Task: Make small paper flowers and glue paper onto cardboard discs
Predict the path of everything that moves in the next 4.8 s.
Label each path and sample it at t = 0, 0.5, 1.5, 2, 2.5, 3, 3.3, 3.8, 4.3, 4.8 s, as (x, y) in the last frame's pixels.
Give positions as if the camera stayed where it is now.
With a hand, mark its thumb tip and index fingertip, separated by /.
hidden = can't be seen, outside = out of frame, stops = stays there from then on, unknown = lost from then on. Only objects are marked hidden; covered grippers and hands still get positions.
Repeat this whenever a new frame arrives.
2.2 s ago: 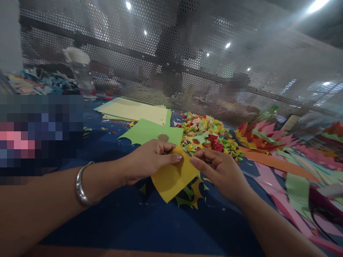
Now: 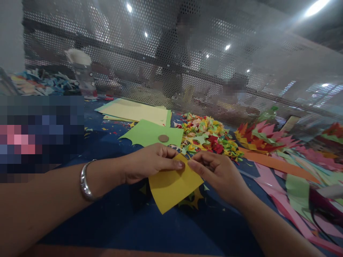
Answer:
yellow paper sheet: (174, 184) (172, 184) (141, 187) stops
small dark snips: hidden hidden hidden hidden hidden (193, 160) (192, 161) (183, 162) hidden hidden
left hand: (192, 175)/(188, 173) (189, 171)/(187, 173) (171, 164)/(173, 160) (174, 164)/(174, 162) (172, 161)/(171, 163) (178, 140)/(174, 136) (181, 145)/(178, 141) (185, 149)/(182, 146) (189, 156)/(186, 153) (190, 154)/(184, 151)
right hand: (188, 162)/(190, 171) (188, 161)/(191, 171) (193, 154)/(196, 162) (191, 157)/(193, 162) (190, 156)/(193, 162) (193, 163)/(198, 166) (195, 166)/(202, 170) (189, 166)/(183, 160) (188, 168)/(179, 163) (187, 170)/(179, 165)

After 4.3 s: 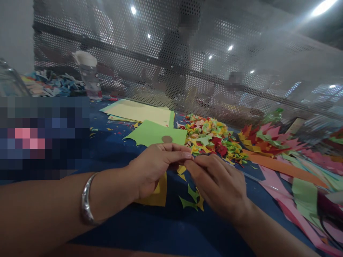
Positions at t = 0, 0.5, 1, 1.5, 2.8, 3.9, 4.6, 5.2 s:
small dark snips: hidden hidden hidden hidden hidden hidden (195, 164) (201, 174)
thin yellow paper strip: hidden hidden (190, 161) (189, 163) (193, 164) (192, 162) (180, 145) (180, 144)
left hand: (194, 157)/(191, 154) (195, 155)/(189, 152) (192, 166)/(191, 168) (193, 169)/(191, 172) (192, 171)/(188, 179) (198, 169)/(191, 158) (182, 143)/(171, 138) (183, 144)/(175, 141)
right hand: (194, 169)/(184, 165) (192, 171)/(184, 167) (193, 159)/(193, 160) (190, 161)/(193, 161) (195, 157)/(198, 157) (193, 157)/(196, 164) (205, 170)/(207, 172) (213, 183)/(213, 186)

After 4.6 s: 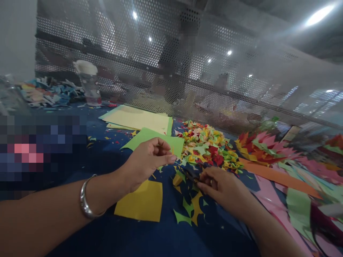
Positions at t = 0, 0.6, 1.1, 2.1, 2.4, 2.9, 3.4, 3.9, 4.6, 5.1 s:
small dark snips: (191, 176) (197, 186) (195, 185) (192, 182) stops
thin yellow paper strip: (176, 159) (176, 158) (177, 162) (175, 165) (172, 171) (172, 175) (171, 179) (171, 175) (171, 173) (171, 171)
left hand: (178, 157)/(168, 151) (179, 158)/(171, 154) (179, 163)/(173, 159) (181, 163)/(175, 163) (180, 148)/(173, 167) (183, 164)/(170, 173) (182, 172)/(172, 178) (181, 168)/(172, 175) (182, 163)/(174, 171) (185, 165)/(174, 170)
right hand: (201, 182)/(203, 184) (208, 196)/(208, 199) (203, 175)/(202, 179) (204, 178)/(203, 181) (203, 181)/(201, 186) (203, 185)/(201, 191) (204, 187)/(203, 193) (205, 187)/(207, 193) (201, 180)/(206, 190) (202, 178)/(207, 190)

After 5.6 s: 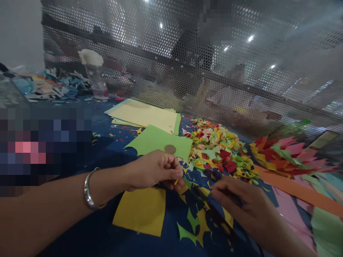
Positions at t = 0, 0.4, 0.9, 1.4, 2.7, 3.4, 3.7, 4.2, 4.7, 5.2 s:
thin yellow paper strip: (176, 181) (179, 181) (181, 174) (180, 173) (180, 169) (180, 168) (178, 165) (177, 165) (176, 162) (173, 157)
left hand: (193, 177)/(180, 179) (188, 177)/(183, 174) (187, 181)/(183, 168) (189, 175)/(185, 164) (187, 175)/(184, 162) (187, 179)/(184, 161) (185, 178)/(182, 166) (183, 180)/(182, 166) (183, 177)/(181, 164) (179, 167)/(177, 157)
right hand: (214, 191)/(217, 203) (212, 191)/(214, 202) (211, 189)/(217, 204) (210, 190)/(215, 203) (209, 189)/(213, 204) (208, 191)/(212, 203) (208, 190)/(212, 202) (206, 188)/(210, 199) (207, 188)/(211, 199) (212, 186)/(215, 197)

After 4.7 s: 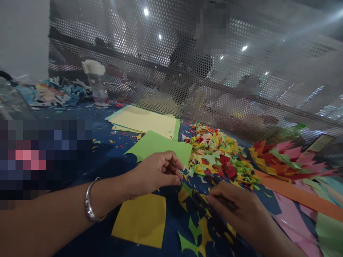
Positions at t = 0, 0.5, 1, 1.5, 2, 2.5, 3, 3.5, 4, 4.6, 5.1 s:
thin yellow paper strip: (177, 168) (173, 163) (169, 161) (171, 162) (173, 162) (172, 161) (181, 176) (185, 183) (187, 188) (187, 187) hidden
left hand: (184, 184)/(181, 170) (180, 174)/(177, 163) (179, 168)/(175, 156) (182, 171)/(177, 157) (183, 169)/(178, 161) (182, 168)/(175, 161) (189, 182)/(181, 172) (190, 185)/(181, 170) (190, 189)/(182, 170) (192, 189)/(183, 173) (187, 188)/(183, 178)
right hand: (208, 194)/(212, 206) (213, 192)/(217, 205) (212, 194)/(217, 203) (213, 195)/(216, 202) (210, 194)/(214, 202) (210, 194)/(212, 203) (204, 194)/(203, 202) (195, 189)/(189, 187) (193, 190)/(188, 193) (194, 192)/(190, 195) (199, 187)/(196, 190)

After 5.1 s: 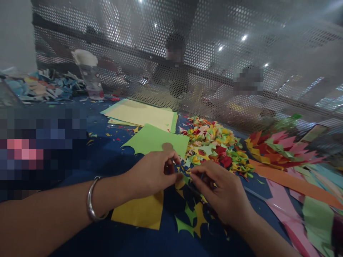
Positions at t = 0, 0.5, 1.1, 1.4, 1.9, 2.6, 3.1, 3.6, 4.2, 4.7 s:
small yellow paper petal: hidden hidden (180, 172) (179, 170) (179, 162) (186, 170) (189, 172) (189, 176) (187, 177) (188, 180)
left hand: (182, 176)/(179, 168) (175, 179)/(177, 180) (182, 170)/(176, 171) (183, 170)/(176, 169) (181, 163)/(177, 163) (190, 174)/(182, 159) (191, 176)/(186, 168) (191, 178)/(186, 172) (187, 184)/(184, 176) (183, 184)/(184, 184)
right hand: (194, 175)/(191, 178) (196, 176)/(193, 178) (190, 188)/(185, 192) (189, 187)/(185, 192) (191, 184)/(187, 189) (191, 176)/(191, 180) (192, 176)/(191, 179) (195, 176)/(190, 178) (194, 179)/(190, 182) (194, 182)/(189, 185)

